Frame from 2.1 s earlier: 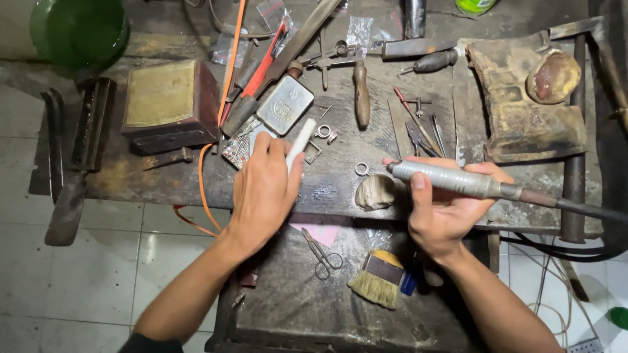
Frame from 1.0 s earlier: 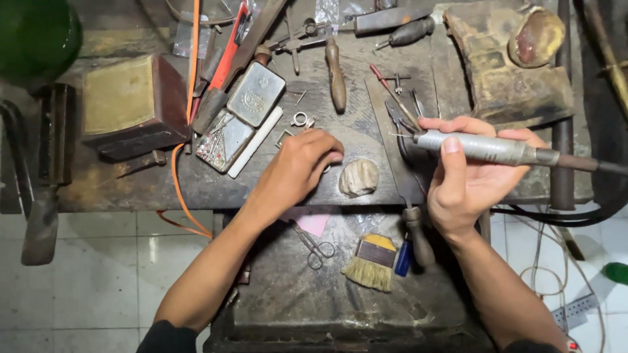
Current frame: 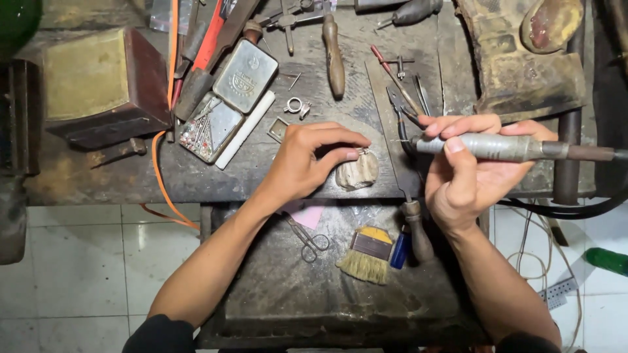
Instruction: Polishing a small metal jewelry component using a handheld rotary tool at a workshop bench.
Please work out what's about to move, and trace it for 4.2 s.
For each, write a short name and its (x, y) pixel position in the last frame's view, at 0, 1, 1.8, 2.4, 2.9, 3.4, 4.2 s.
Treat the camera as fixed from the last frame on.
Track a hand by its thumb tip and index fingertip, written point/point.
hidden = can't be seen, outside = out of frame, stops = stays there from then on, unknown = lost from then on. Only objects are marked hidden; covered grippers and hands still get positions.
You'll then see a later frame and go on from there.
silver rotary tool handpiece: (483, 147) (445, 163) (463, 150) (459, 163) (452, 168) (449, 167) (445, 168)
left hand: (360, 149)/(367, 145) (355, 152)/(369, 136) (361, 158)/(363, 152) (363, 155)/(359, 153) (363, 154)/(355, 155) stops
right hand: (453, 138)/(514, 130) (464, 128)/(450, 159) (472, 147)/(472, 128) (427, 152)/(481, 151) (414, 158)/(467, 160) (411, 157)/(465, 157) (402, 156)/(465, 156)

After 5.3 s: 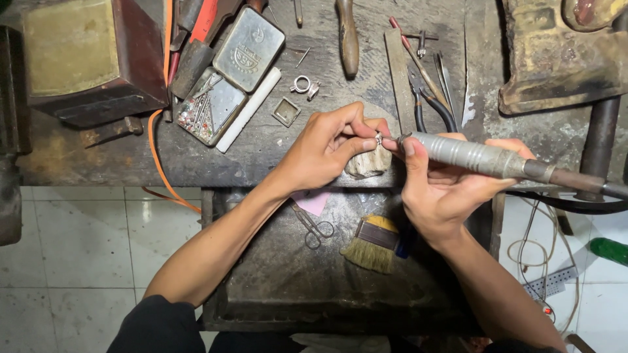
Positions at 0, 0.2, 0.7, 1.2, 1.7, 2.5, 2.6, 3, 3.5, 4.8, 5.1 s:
silver rotary tool handpiece: (465, 156) (465, 156) (470, 159) (459, 167) (460, 163) (458, 162) (459, 161) (459, 158) (460, 160) stops
right hand: (413, 142)/(503, 135) (414, 142)/(508, 137) (427, 141)/(491, 145) (409, 150)/(496, 151) (408, 146)/(499, 147) (405, 146)/(489, 150) (403, 145)/(492, 150) (401, 146)/(483, 142) (403, 143)/(472, 144) (426, 153)/(458, 146) (424, 153)/(460, 145)

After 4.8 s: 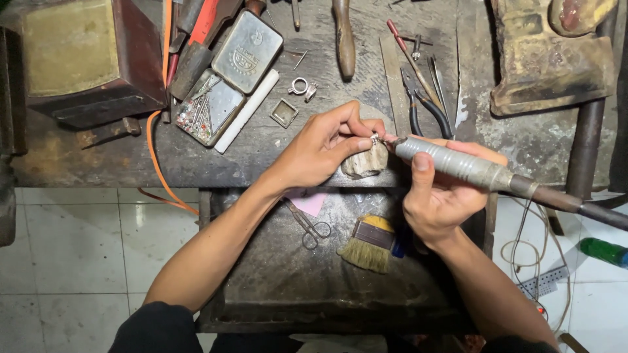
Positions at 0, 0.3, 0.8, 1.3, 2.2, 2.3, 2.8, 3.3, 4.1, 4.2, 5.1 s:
silver rotary tool handpiece: (455, 165) (453, 162) (448, 163) (453, 154) (457, 155) (458, 154) (451, 153) (454, 152) (451, 159) stops
left hand: (370, 141)/(356, 143) (370, 140)/(355, 142) (370, 143)/(355, 146) (369, 142)/(354, 144) (369, 141)/(353, 144) (370, 141)/(354, 144) (372, 143)/(368, 141) stops
right hand: (421, 152)/(452, 146) (419, 152)/(453, 144) (403, 149)/(443, 142) (408, 144)/(447, 137) (419, 144)/(458, 138) (421, 145)/(460, 137) (393, 141)/(429, 133) (399, 140)/(432, 133) (403, 144)/(443, 137) (400, 146)/(440, 139) (404, 147)/(443, 135)

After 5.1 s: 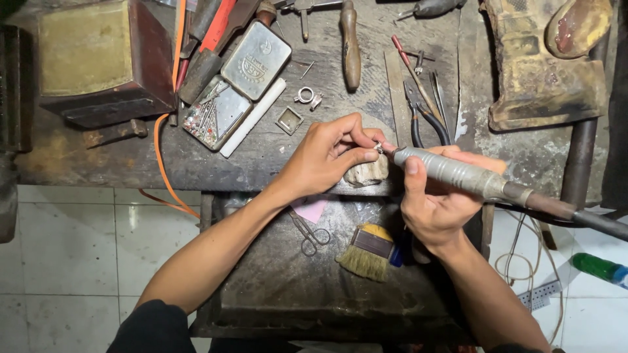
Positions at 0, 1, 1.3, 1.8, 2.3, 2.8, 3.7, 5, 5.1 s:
right hand: (405, 158)/(443, 147) (395, 154)/(435, 145) (399, 154)/(436, 145) (413, 157)/(450, 152) stops

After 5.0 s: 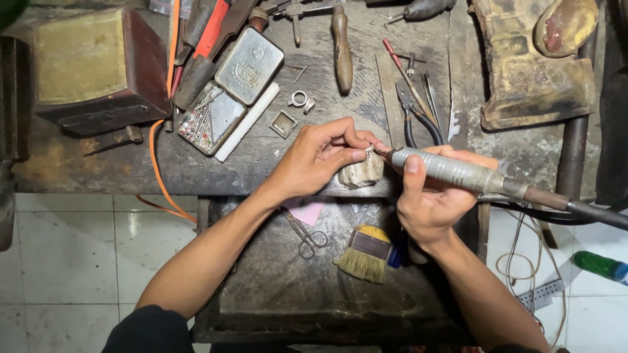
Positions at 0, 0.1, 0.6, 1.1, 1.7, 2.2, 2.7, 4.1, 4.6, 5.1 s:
silver rotary tool handpiece: (448, 171) (449, 170) (448, 169) (446, 167) (447, 161) (449, 158) (449, 155) (445, 153) (445, 151) (454, 158)
right hand: (407, 157)/(443, 155) (409, 158)/(442, 155) (408, 157)/(441, 156) (400, 150)/(438, 146) (404, 150)/(430, 146) (404, 152)/(424, 147) (404, 149)/(431, 136) (399, 144)/(422, 137) (399, 140)/(419, 137) (404, 142)/(433, 138)

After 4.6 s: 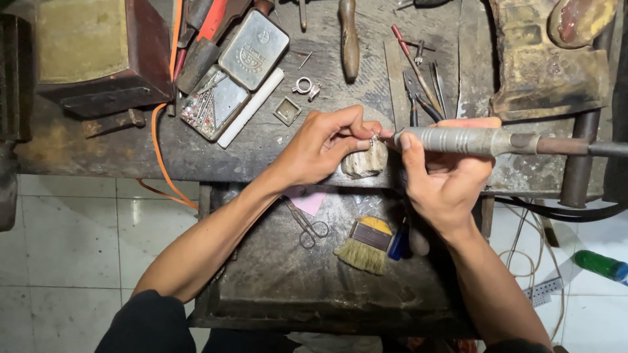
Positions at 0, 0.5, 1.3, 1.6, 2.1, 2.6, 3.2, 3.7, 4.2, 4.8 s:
silver rotary tool handpiece: (453, 141) (462, 149) (453, 149) (454, 144) (468, 149) (454, 155) (436, 57) (332, 50) (482, 118) (453, 147)
right hand: (406, 129)/(427, 127) (411, 131)/(441, 128) (396, 136)/(428, 133) (405, 132)/(432, 129) (412, 132)/(442, 129) (403, 138)/(434, 135) (393, 53)/(398, 47) (300, 63)/(314, 45) (446, 99)/(461, 95) (418, 133)/(440, 126)

